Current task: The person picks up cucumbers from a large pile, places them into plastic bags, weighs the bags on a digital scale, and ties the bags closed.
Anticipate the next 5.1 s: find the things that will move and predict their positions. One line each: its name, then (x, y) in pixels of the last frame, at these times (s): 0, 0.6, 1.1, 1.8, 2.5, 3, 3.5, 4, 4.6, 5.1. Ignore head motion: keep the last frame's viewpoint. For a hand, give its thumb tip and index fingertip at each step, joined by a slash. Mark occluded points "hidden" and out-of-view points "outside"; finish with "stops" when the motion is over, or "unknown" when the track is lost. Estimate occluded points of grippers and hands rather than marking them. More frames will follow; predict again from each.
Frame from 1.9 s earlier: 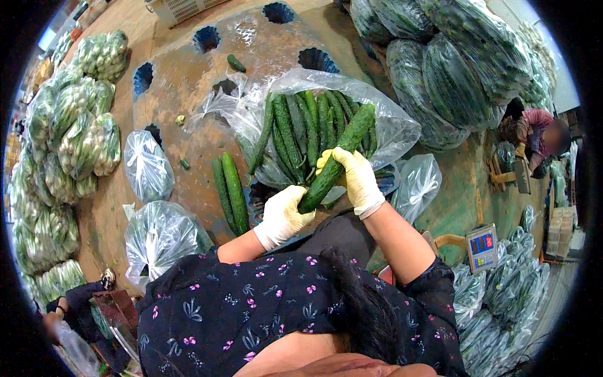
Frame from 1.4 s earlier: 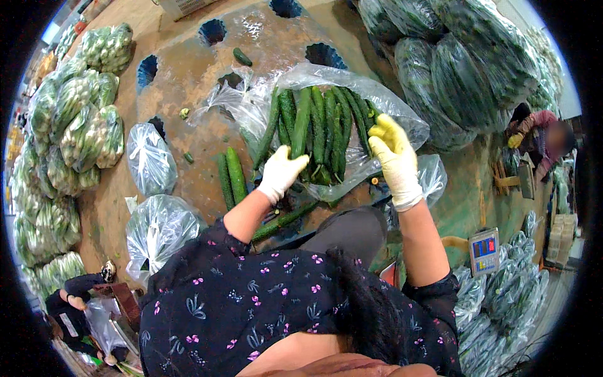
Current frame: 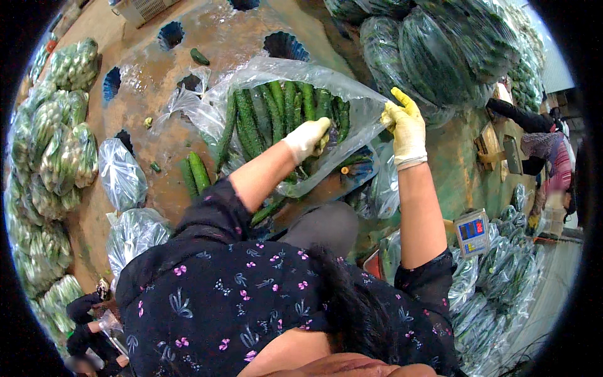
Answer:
long green cucumber: (322, 108) (278, 139) (273, 144) (261, 118) (267, 102) (251, 114) (256, 111) (305, 112) (320, 100) (346, 96)
long curved cucumber: hidden (302, 141) (300, 141) (301, 72) (306, 91) (367, 120) (368, 154) (334, 159) (328, 195) (331, 212)
left hand: (329, 123)/(329, 136) (281, 198)/(296, 183) (279, 204)/(297, 190) (258, 183)/(261, 176) (261, 163)/(267, 157) (254, 161)/(269, 160) (267, 165)/(286, 157) (312, 193)/(333, 180) (331, 191)/(338, 176) (337, 202)/(345, 193)
right hand: (386, 103)/(393, 90) (386, 108)/(393, 96) (354, 127)/(366, 106) (334, 148)/(343, 121) (328, 144)/(334, 111) (395, 151)/(357, 149) (389, 191)/(370, 175) (340, 215)/(356, 179) (320, 180)/(349, 130) (335, 102)/(339, 112)

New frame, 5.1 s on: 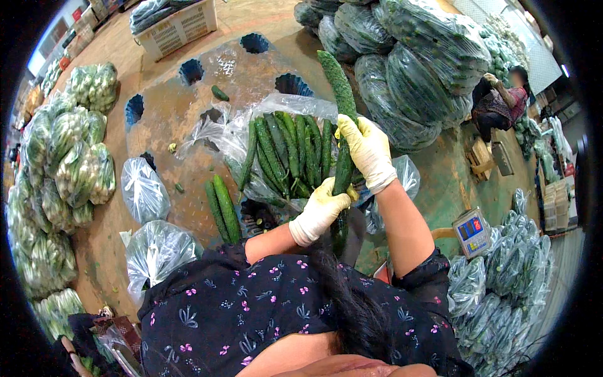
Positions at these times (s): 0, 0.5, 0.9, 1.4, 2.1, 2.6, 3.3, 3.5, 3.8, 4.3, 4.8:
long green cucumber: (347, 118) (345, 134) (358, 135) (386, 189) (390, 201) (392, 223) (423, 232) (457, 267) (448, 318) (414, 266) (414, 271)
long curved cucumber: (342, 209) (350, 189) (364, 203) (387, 198) (406, 204) (408, 211) (411, 250) (417, 235) (423, 243) (424, 236) (429, 235)
left hand: (347, 200)/(352, 193) (342, 205)/(356, 202) (366, 204)/(375, 187) (383, 155)/(396, 175) (400, 179)/(409, 198) (399, 177)/(411, 198) (417, 245)/(414, 244) (422, 224)/(421, 227) (429, 229)/(427, 231) (427, 218)/(426, 225) (430, 211)/(430, 219)
right hand: (340, 121)/(343, 130) (372, 123)/(375, 106) (350, 169)/(370, 136) (412, 235)/(420, 217) (407, 252)/(395, 245) (415, 257)/(420, 241) (417, 272)/(423, 260) (450, 303)/(456, 290) (460, 331)/(454, 330) (434, 271)/(426, 276) (433, 279)/(430, 282)

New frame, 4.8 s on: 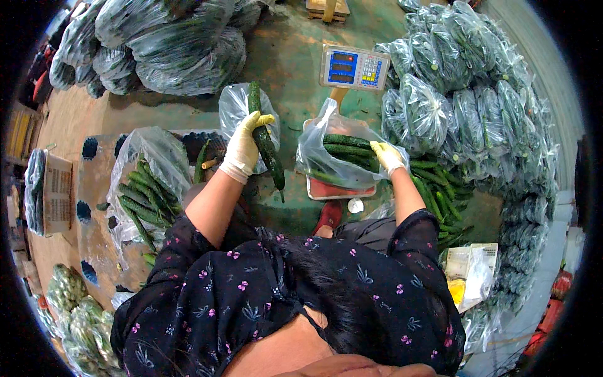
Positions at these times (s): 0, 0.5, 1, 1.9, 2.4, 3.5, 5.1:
long curved cucumber: (263, 138) (167, 135) (128, 165) (128, 159) (223, 162) (206, 147) (206, 147)
small clear bag of cucumbers: (344, 154) (344, 154) (344, 154) (344, 154) (344, 154) (341, 153) (367, 158)
left hand: (254, 113)/(269, 116) (126, 127)/(152, 109) (91, 175)/(104, 152) (124, 168)/(132, 158) (208, 147)/(222, 152) (309, 119)/(293, 111) (359, 162)/(368, 159)
right hand: (371, 142)/(375, 145) (381, 145)/(383, 147) (348, 158)/(344, 150) (337, 146)/(336, 145) (338, 161)/(334, 156) (396, 156)/(420, 145) (363, 166)/(360, 143)

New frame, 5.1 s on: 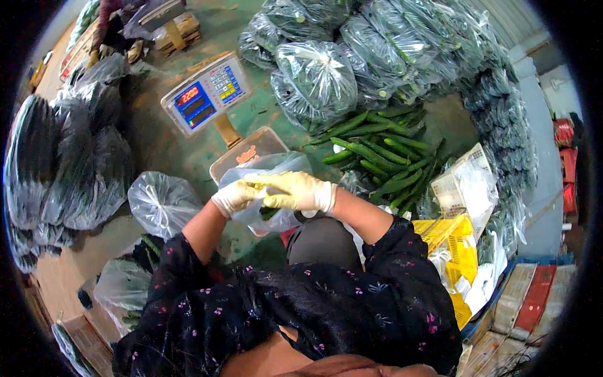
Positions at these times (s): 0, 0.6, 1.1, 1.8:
left hand: (267, 193)/(278, 178) (244, 186)/(247, 191) (234, 181)/(239, 181) (271, 187)/(279, 181)
right hand: (267, 207)/(253, 177) (300, 183)/(301, 178) (304, 168)/(293, 172) (289, 149)/(262, 142)

